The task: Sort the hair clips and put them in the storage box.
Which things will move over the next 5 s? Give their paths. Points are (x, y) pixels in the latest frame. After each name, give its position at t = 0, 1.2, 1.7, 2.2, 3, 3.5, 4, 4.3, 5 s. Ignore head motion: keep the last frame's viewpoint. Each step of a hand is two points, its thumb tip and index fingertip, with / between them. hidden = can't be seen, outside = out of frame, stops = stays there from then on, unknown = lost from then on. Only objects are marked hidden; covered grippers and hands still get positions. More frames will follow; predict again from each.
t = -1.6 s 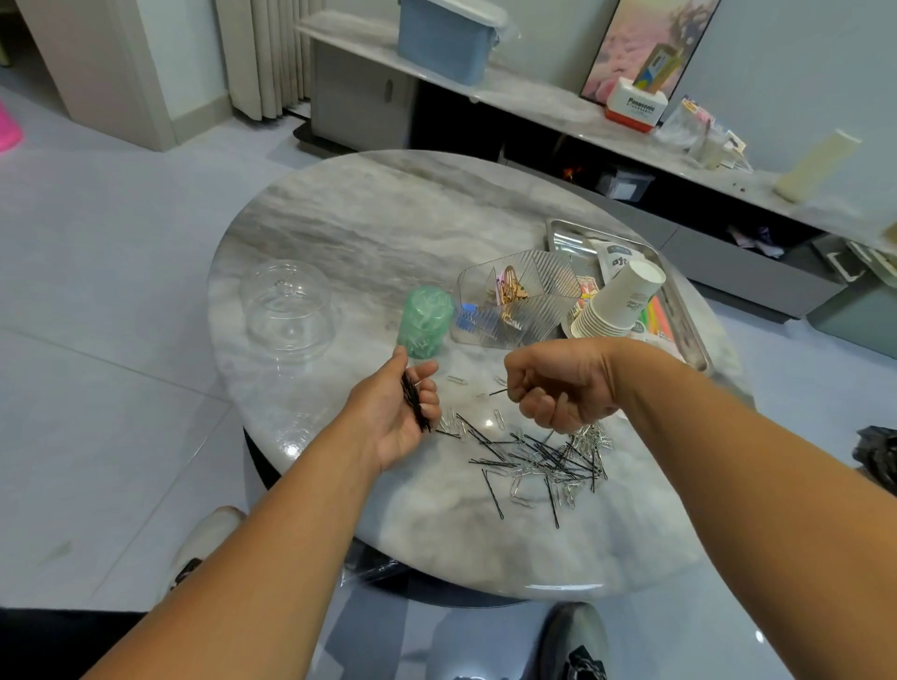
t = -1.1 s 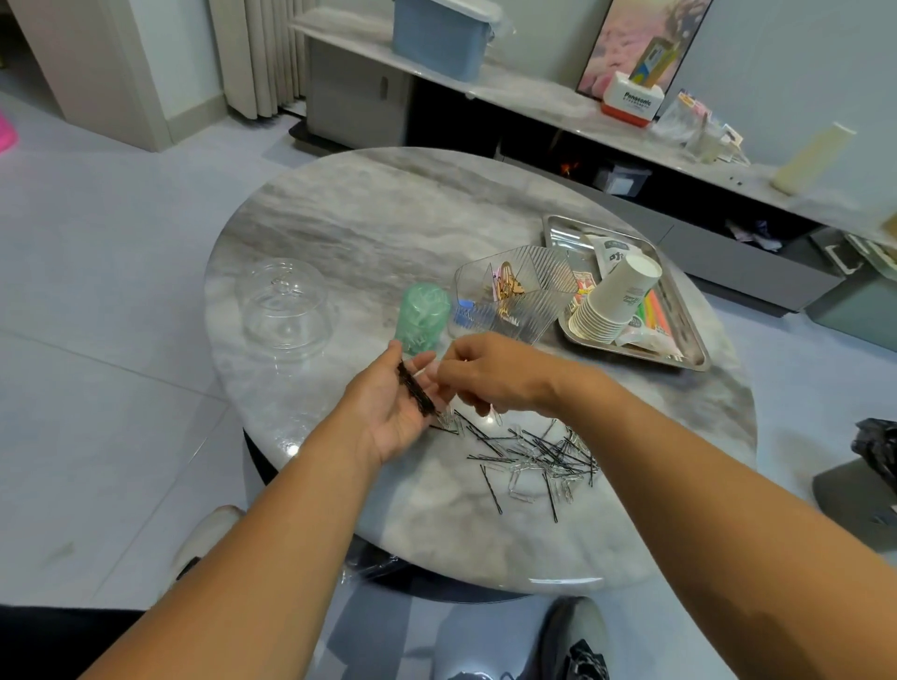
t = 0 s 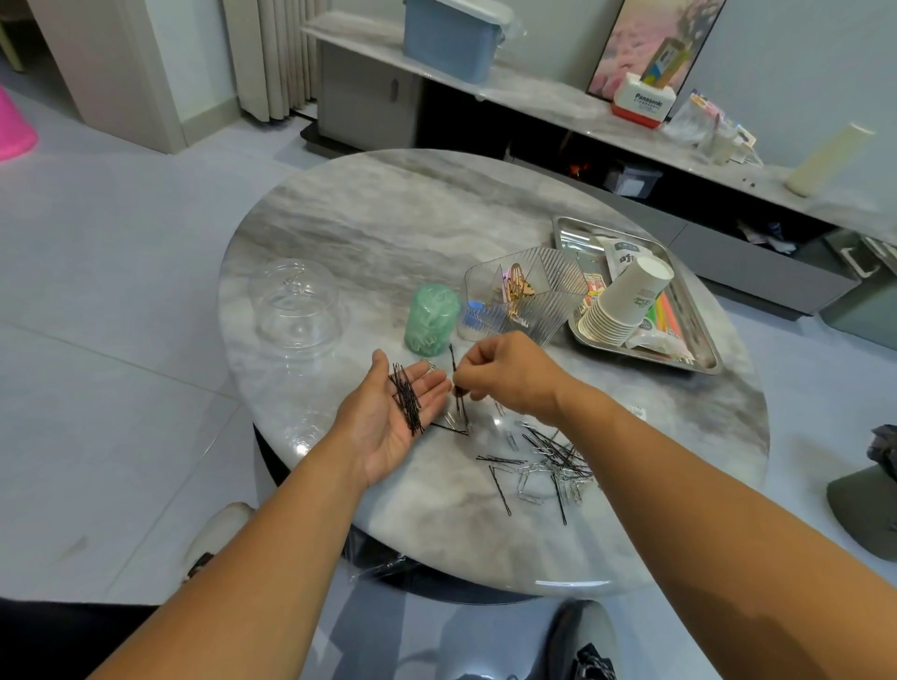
bunch of black bobby pins: (406, 398) (388, 387) (411, 389) (511, 289) hidden hidden hidden hidden hidden
bunch of black bobby pins: (549, 457) (549, 457) (549, 457) (549, 457) (549, 457) (547, 451) (489, 412) (497, 440) (515, 444)
pile of silver paper clips: (554, 474) (554, 474) (554, 474) (554, 474) (554, 474) (638, 455) (551, 408) (553, 454) (548, 464)
left hand: (382, 352)/(435, 369) (358, 345)/(397, 349) (380, 345)/(433, 353) (495, 237)/(541, 271) (595, 176)/(561, 249) (571, 537)/(571, 448) (485, 414)/(495, 370) (503, 443)/(511, 392) (506, 452)/(521, 407)
right hand: (458, 381)/(465, 387) (444, 425)/(442, 421) (434, 368)/(457, 376) (599, 295)/(602, 261) (603, 318)/(587, 289) (592, 407)/(584, 383) (497, 428)/(512, 387) (530, 428)/(542, 386) (588, 457)/(592, 450)

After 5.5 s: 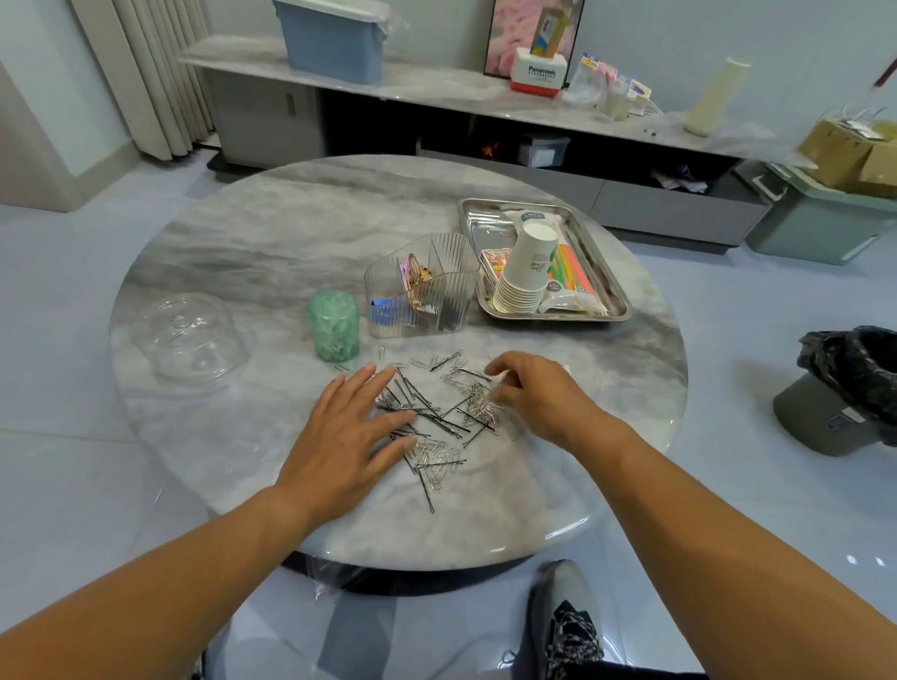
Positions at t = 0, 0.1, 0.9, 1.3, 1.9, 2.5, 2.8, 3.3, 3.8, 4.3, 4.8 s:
bunch of black bobby pins: (432, 415) (432, 415) (432, 415) (432, 415) (400, 406) (396, 404) (426, 377) (361, 376) (319, 382) (310, 383) (312, 388)
left hand: (409, 434)/(414, 405) (404, 429)/(410, 400) (398, 429)/(398, 395) (402, 435)/(407, 428) (385, 415)/(380, 382) (349, 375)/(355, 347) (359, 351)/(378, 347) (364, 351)/(387, 345) (313, 345)/(350, 354) (296, 352)/(339, 356) (299, 352)/(343, 357)
right hand: (496, 390)/(489, 378) (482, 412)/(471, 395) (477, 401)/(477, 403) (456, 386)/(455, 386) (418, 413)/(428, 410) (442, 406)/(437, 400) (435, 384)/(450, 388) (416, 365)/(416, 358) (439, 400)/(440, 406) (392, 400)/(410, 392) (418, 406)/(424, 401)

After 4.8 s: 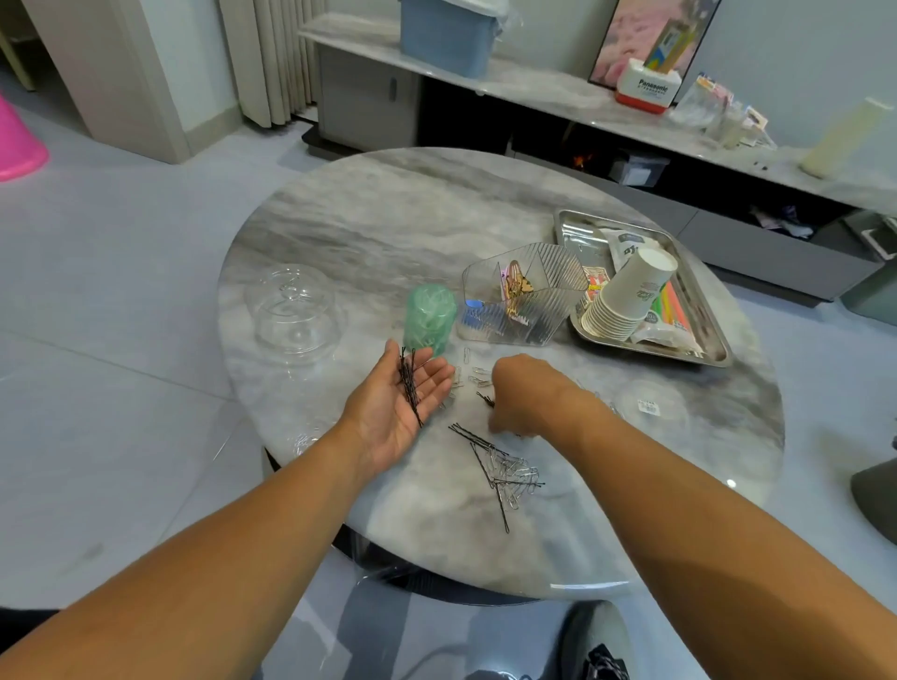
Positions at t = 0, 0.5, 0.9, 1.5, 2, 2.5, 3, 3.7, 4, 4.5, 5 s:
bunch of black bobby pins: (408, 381) (485, 379) (437, 367) (418, 425) (417, 426) (413, 426) (411, 424) (415, 423) stops
pile of silver paper clips: (514, 472) (514, 472) (531, 484) (591, 495) (624, 552) (624, 552) (624, 552) (624, 552) (532, 591) hidden hidden
left hand: (396, 342)/(436, 354) (456, 331)/(512, 356) (413, 314)/(466, 340) (389, 379)/(440, 396) (385, 383)/(436, 397) (374, 387)/(427, 396) (371, 385)/(422, 393) (387, 391)/(434, 394) (407, 399)/(432, 394) stops
right hand: (500, 417)/(511, 414) (498, 368)/(504, 379) (516, 491)/(519, 469) (555, 448)/(563, 438) (568, 427)/(565, 427) (470, 449)/(479, 426) (492, 423)/(490, 415) (476, 409)/(485, 410) (516, 482)/(518, 473) (530, 448)/(544, 442) (517, 463)/(539, 456)

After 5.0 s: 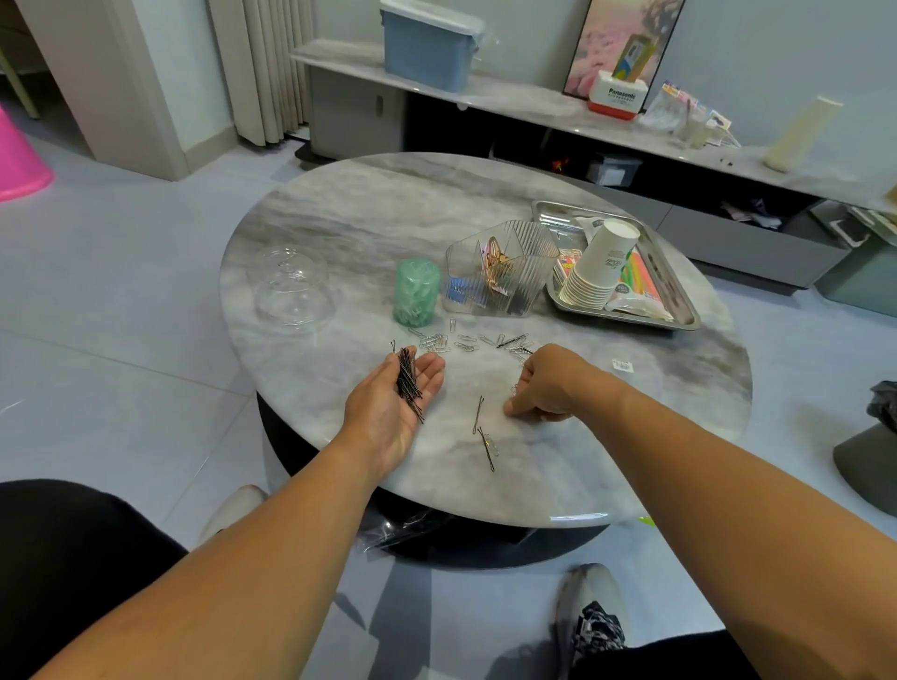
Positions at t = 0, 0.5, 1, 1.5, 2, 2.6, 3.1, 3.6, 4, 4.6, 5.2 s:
bunch of black bobby pins: (408, 380) (407, 380) (408, 381) (408, 383) (438, 378) stops
left hand: (394, 358)/(419, 353) (392, 357)/(419, 354) (394, 357)/(421, 355) (382, 353)/(423, 358) (413, 349)/(456, 347) (419, 355)/(456, 352) stops
right hand: (500, 412)/(521, 405) (517, 413)/(531, 399) (518, 407)/(520, 406) (482, 391)/(480, 392) (464, 344)/(472, 346) (554, 384)/(558, 373) (542, 351)/(543, 335) (555, 348)/(562, 347) (497, 339)/(507, 349) (513, 350)/(496, 342) (521, 359)/(518, 344)

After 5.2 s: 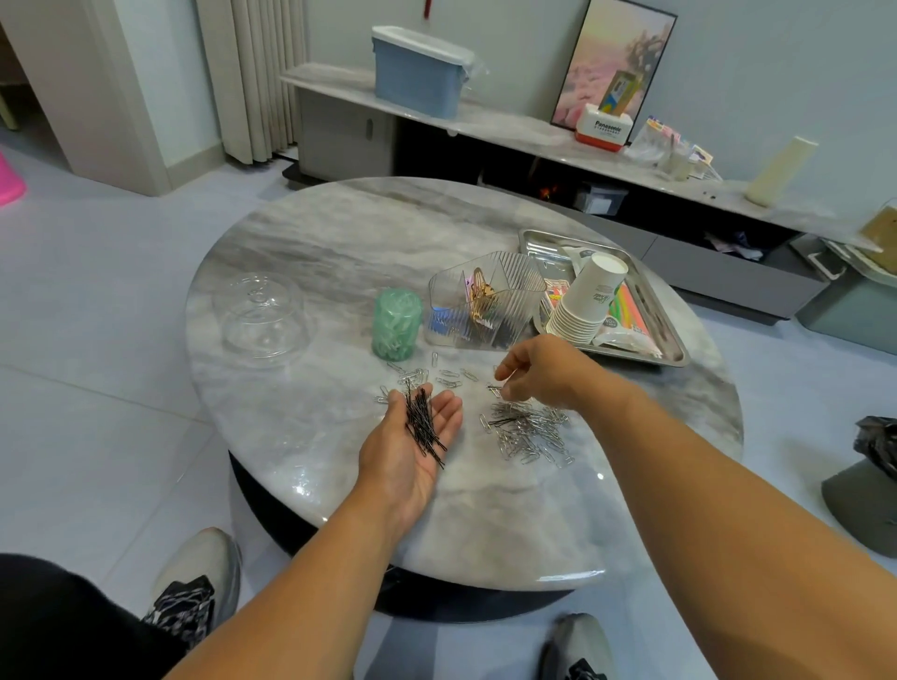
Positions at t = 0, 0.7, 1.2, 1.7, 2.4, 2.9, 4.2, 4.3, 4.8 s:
bunch of black bobby pins: (422, 422) (422, 422) (424, 422) (423, 423) (422, 422) (425, 427) (523, 263) (513, 321) (513, 321)
left hand: (396, 392)/(436, 390) (395, 391)/(438, 389) (394, 391)/(435, 390) (394, 391)/(435, 390) (394, 392)/(441, 388) (402, 389)/(440, 391) (532, 230)/(510, 260) (536, 215)/(504, 252) (459, 269)/(468, 276)
right hand: (505, 398)/(502, 382) (444, 396)/(448, 399) (504, 411)/(492, 409) (495, 413)/(500, 404) (430, 397)/(437, 387) (443, 343)/(429, 350) (591, 269)/(565, 277) (590, 269)/(565, 278) (585, 328)/(573, 343)

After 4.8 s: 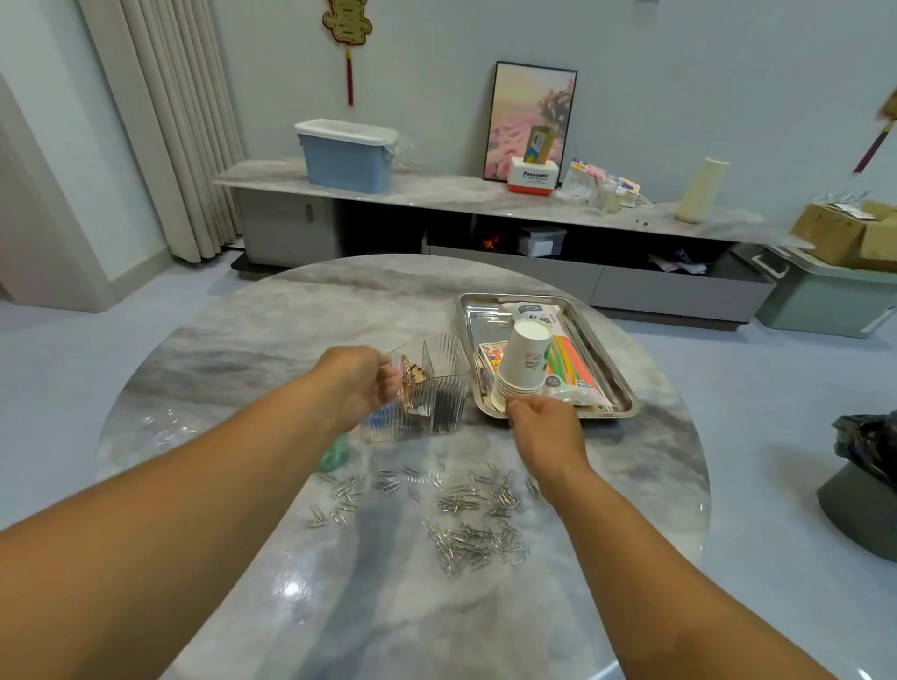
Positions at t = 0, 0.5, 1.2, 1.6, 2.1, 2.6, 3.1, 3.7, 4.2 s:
pile of silver paper clips: (474, 527) (474, 527) (474, 527) (474, 527) (474, 527) (474, 527) (474, 527) (459, 523) (442, 526)
green plastic container: (334, 453) (334, 453) (334, 453) (334, 453) (334, 453) (320, 428) (308, 405) (295, 419) (295, 419)
left hand: (378, 365)/(391, 369) (430, 396)/(396, 320) (408, 419)/(395, 317) (403, 423)/(393, 330) (411, 416)/(387, 329) (391, 447)/(362, 342) (322, 426)/(325, 372) (378, 476)/(364, 440) (424, 492)/(443, 453)
right hand: (514, 407)/(505, 424) (437, 353)/(431, 343) (411, 375)/(415, 353) (408, 366)/(408, 355) (455, 307)/(458, 308) (478, 375)/(477, 413) (496, 492)/(513, 472) (498, 474)/(524, 458) (458, 489)/(434, 463)

